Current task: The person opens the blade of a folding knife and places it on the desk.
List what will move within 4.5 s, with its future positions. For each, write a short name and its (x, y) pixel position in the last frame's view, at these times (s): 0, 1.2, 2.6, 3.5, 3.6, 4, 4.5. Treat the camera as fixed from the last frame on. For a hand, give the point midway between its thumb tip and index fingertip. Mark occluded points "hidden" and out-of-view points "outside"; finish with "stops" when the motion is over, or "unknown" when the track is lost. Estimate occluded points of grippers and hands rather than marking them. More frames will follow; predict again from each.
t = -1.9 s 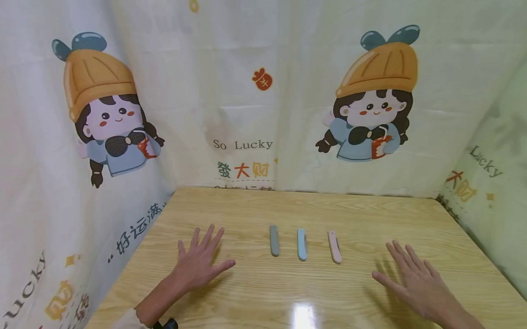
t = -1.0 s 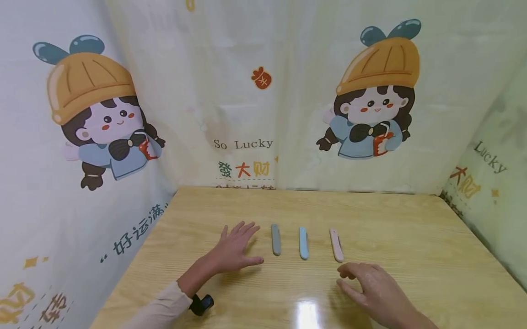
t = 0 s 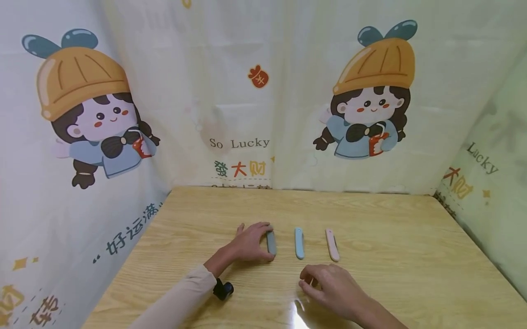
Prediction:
gray-green folding knife: (272, 241) (289, 253) (285, 251) (283, 251) (283, 249) (284, 250) (289, 259)
left hand: (274, 245) (292, 256) (283, 264) (277, 240) (278, 241) (284, 247) (289, 256)
right hand: (300, 288) (295, 261) (301, 265) (307, 253) (307, 251) (310, 245) (314, 241)

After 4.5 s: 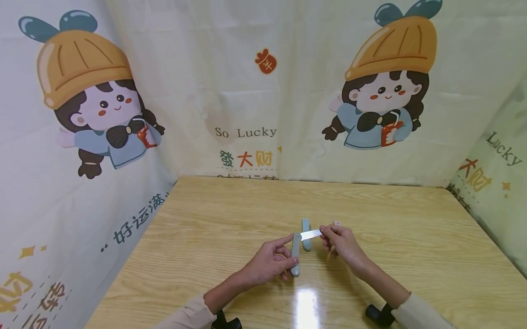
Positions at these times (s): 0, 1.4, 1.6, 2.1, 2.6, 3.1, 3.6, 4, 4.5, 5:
gray-green folding knife: (296, 252) (304, 245) (294, 233) (282, 222) (279, 221) (277, 221) (283, 216) stops
light blue folding knife: (306, 231) (306, 231) (306, 231) (306, 231) (306, 231) (306, 231) (306, 231) (306, 231) (308, 236) (320, 241)
left hand: (297, 250) (300, 252) (290, 241) (281, 231) (279, 230) (277, 229) (293, 223) (311, 234) (311, 234) (319, 240)
right hand: (322, 235) (325, 223) (325, 229) (320, 262) (317, 276) (317, 281) (318, 279) (315, 278) (317, 276) (325, 255)

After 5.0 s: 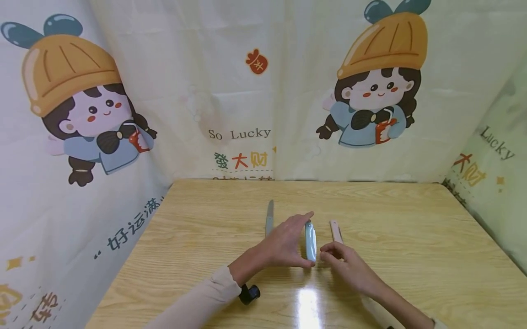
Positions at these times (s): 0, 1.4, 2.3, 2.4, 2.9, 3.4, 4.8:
light blue folding knife: (310, 243) (312, 257) (305, 251) (304, 246) (303, 243) (302, 244) (302, 256)
left hand: (315, 241) (315, 247) (308, 242) (306, 237) (304, 233) (303, 234) (304, 248)
right hand: (321, 255) (318, 266) (320, 263) (320, 261) (321, 261) (325, 259) (337, 249)

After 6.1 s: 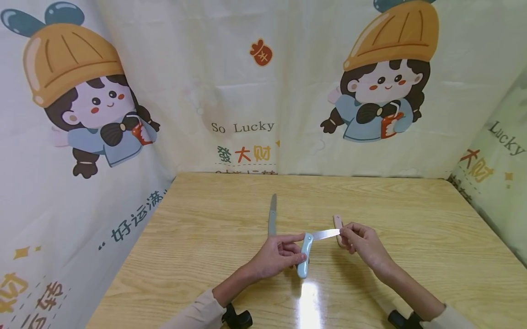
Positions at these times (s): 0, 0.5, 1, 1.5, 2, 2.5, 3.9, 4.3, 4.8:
light blue folding knife: (306, 251) (306, 255) (310, 255) (314, 256) (316, 257) (315, 259) (311, 237) (312, 230) (304, 223)
left hand: (306, 248) (306, 255) (309, 258) (312, 260) (314, 263) (314, 266) (312, 243) (312, 233) (305, 223)
right hand: (343, 235) (340, 235) (340, 234) (338, 230) (336, 230) (332, 230) (318, 236) (318, 237) (318, 246)

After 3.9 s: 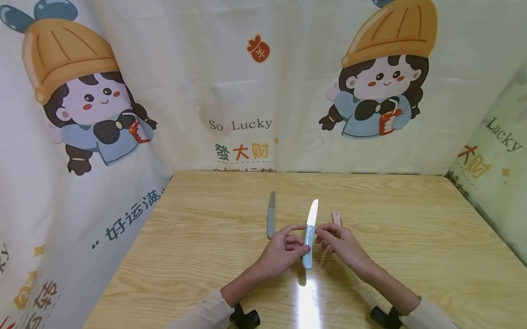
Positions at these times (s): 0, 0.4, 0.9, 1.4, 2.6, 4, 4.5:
light blue folding knife: (310, 234) (311, 228) (303, 220) (298, 217) stops
pink folding knife: (336, 219) (336, 219) (336, 219) (336, 219) (336, 219) (338, 230) (325, 236)
left hand: (310, 241) (311, 231) (304, 221) (301, 218) (302, 213) (305, 238) (318, 236)
right hand: (316, 233) (316, 235) (316, 244) (312, 249) (313, 248) (335, 231) (322, 237)

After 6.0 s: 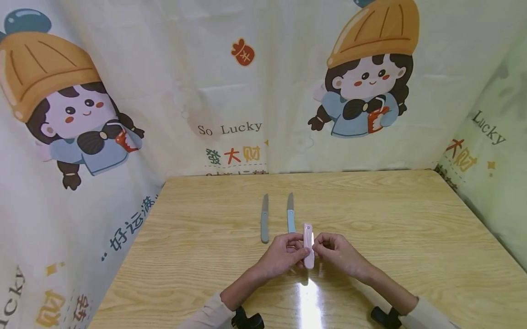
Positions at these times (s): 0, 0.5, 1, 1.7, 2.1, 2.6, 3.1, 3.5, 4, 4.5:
pink folding knife: (309, 245) (305, 245) (301, 239) (299, 241) (300, 249) (302, 256) (313, 261) (315, 263) (311, 241) (314, 224)
left hand: (310, 247) (307, 247) (304, 241) (301, 242) (302, 250) (307, 264) (313, 279) (317, 282) (315, 255) (315, 258)
right hand: (315, 252) (315, 254) (314, 261) (327, 249) (334, 242) (334, 236) (330, 233) (325, 230) (317, 231) (315, 224)

